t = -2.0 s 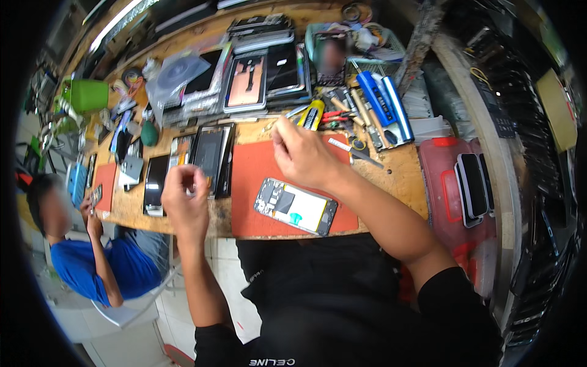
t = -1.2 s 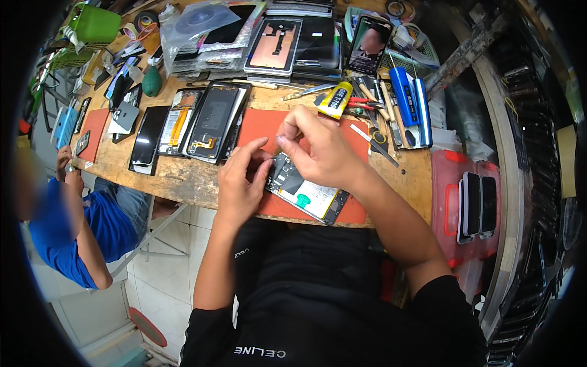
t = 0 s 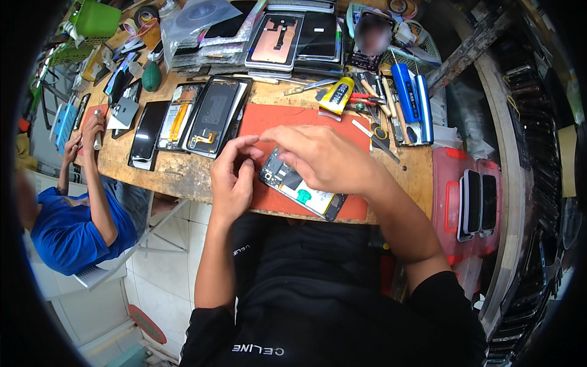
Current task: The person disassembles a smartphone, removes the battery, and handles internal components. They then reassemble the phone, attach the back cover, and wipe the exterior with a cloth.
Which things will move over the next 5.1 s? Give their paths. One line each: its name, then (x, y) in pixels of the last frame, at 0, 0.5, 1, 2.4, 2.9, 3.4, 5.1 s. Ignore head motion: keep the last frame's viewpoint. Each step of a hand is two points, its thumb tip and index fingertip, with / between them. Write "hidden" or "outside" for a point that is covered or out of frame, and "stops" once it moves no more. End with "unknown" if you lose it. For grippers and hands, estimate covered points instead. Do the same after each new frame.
left hand: (245, 162)/(254, 138) (336, 365)/(351, 357) (239, 197)/(239, 197) (265, 160)/(263, 149) (271, 166)/(272, 144) (272, 162)/(273, 140) (213, 124)/(209, 124)
right hand: (282, 156)/(269, 139) (296, 170)/(279, 148) (301, 164)/(283, 153) (296, 160)/(279, 141) (286, 152)/(270, 133) (294, 149)/(277, 133) (301, 151)/(295, 142)

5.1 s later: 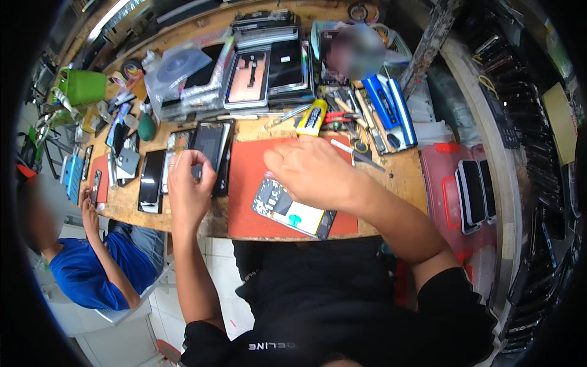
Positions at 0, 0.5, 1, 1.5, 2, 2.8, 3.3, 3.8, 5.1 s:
left hand: (206, 163)/(203, 163) (262, 181)/(257, 165) (266, 178)/(258, 157) (263, 178)/(256, 158) (260, 181)/(260, 157) (203, 154)/(200, 154) (206, 150)/(202, 151) (209, 146)/(205, 149) (257, 185)/(250, 172)
right hand: (286, 176)/(279, 169) (284, 166)/(267, 150) (278, 159)/(259, 146) (270, 161)/(257, 141) (271, 168)/(245, 147) (261, 171)/(253, 151) (266, 168)/(254, 151) stops

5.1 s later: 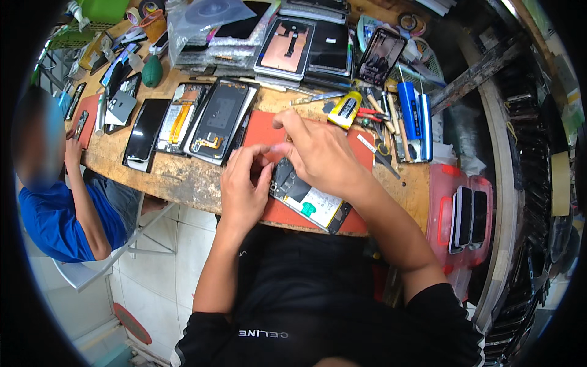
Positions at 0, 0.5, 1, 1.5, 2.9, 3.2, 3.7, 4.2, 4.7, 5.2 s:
small brass-colored screwdriver: (289, 138) (293, 139) (286, 146) (279, 150) hidden hidden hidden (281, 147) (291, 142) (279, 154)
left hand: (268, 165)/(266, 150) (271, 167)/(268, 141) (273, 168)/(271, 143) (265, 169)/(273, 142) (214, 110)/(207, 112) (213, 110)/(206, 111) (215, 112)/(206, 111) (212, 111)/(207, 107) (269, 169)/(267, 145) (269, 174)/(267, 151)
right hand: (287, 145)/(284, 127) (286, 149)/(283, 126) (281, 152)/(279, 133) (282, 157)/(279, 144) (275, 159)/(271, 141) (265, 156)/(264, 138) (271, 156)/(267, 137) (276, 152)/(275, 135) (283, 151)/(280, 128) (275, 162)/(272, 144)

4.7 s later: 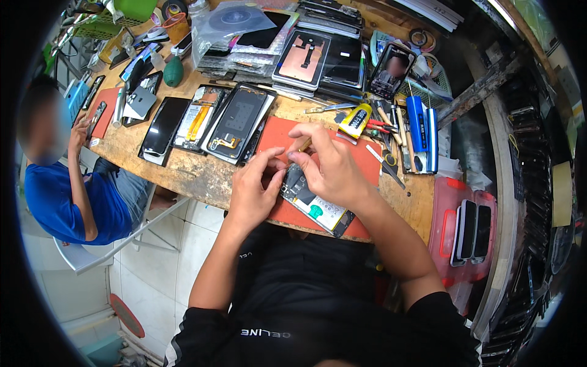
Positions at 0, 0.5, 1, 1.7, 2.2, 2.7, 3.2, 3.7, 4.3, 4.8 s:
small brass-colored screwdriver: (304, 147) (292, 157) hidden hidden hidden hidden hidden hidden (292, 157) (292, 161)
left hand: (280, 173)/(281, 150) (280, 177)/(280, 154) (258, 177)/(264, 154) (227, 114)/(223, 115) (227, 113)/(220, 113) (232, 130)/(233, 117) (267, 183)/(268, 170) (270, 182)/(269, 169) (271, 183)/(271, 160) (268, 183)/(266, 162)
right hand: (296, 155)/(294, 133) (287, 164)/(286, 147) (285, 173)/(276, 157) (281, 171)/(282, 157) (277, 174)/(271, 157) (281, 167)/(280, 153) (284, 168)/(283, 152) (285, 168)/(288, 153) (285, 165)/(287, 148) (282, 169)/(283, 152)

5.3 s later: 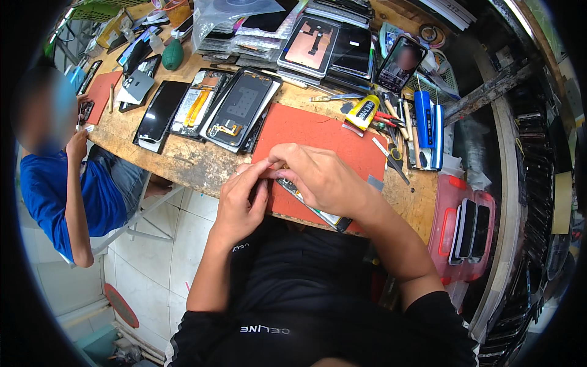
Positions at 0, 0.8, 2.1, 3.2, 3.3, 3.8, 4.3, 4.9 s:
small brass-colored screwdriver: (280, 165) hidden hidden (289, 161) (289, 165) (310, 167) (296, 177) hidden
left hand: (263, 183)/(270, 161) (223, 105)/(217, 105) (255, 174)/(251, 170) (271, 181)/(266, 159) (271, 182)/(267, 161) (279, 188)/(274, 168) (273, 201)/(289, 169) (266, 201)/(287, 168)
right hand: (285, 175)/(276, 158) (267, 181)/(271, 166) (275, 173)/(273, 165) (282, 170)/(281, 153) (284, 171)/(280, 156) (297, 176)/(302, 158) (297, 187)/(294, 172) (290, 198)/(290, 187)

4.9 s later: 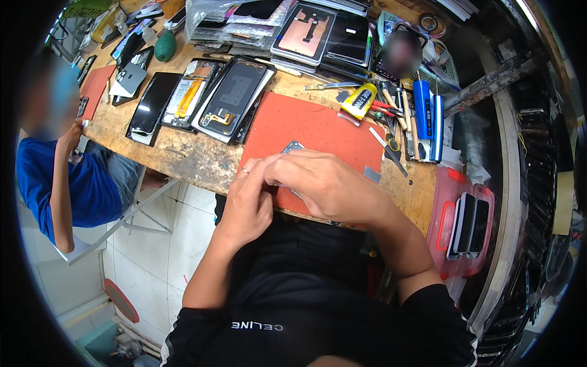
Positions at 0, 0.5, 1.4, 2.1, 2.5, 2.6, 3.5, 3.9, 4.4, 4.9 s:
small brass-colored screwdriver: hidden hidden hidden hidden (242, 131) (229, 134) (286, 113) (295, 122) (302, 125) (303, 128)
left hand: (259, 192)/(280, 159) (260, 193)/(277, 157) (261, 197)/(278, 164) (210, 160)/(211, 140) (209, 149)/(210, 133) (210, 148)/(212, 132) (225, 146)/(224, 138) (266, 148)/(264, 143) (264, 149)/(263, 147) (261, 152)/(259, 152)
right hand: (282, 190)/(281, 178) (288, 180)/(284, 166) (292, 189)/(283, 170) (294, 169)/(280, 147) (251, 139)/(239, 121) (238, 140)/(228, 122) (289, 111)/(283, 91) (298, 123)/(291, 100) (302, 123)/(297, 102) (301, 124)/(298, 105)

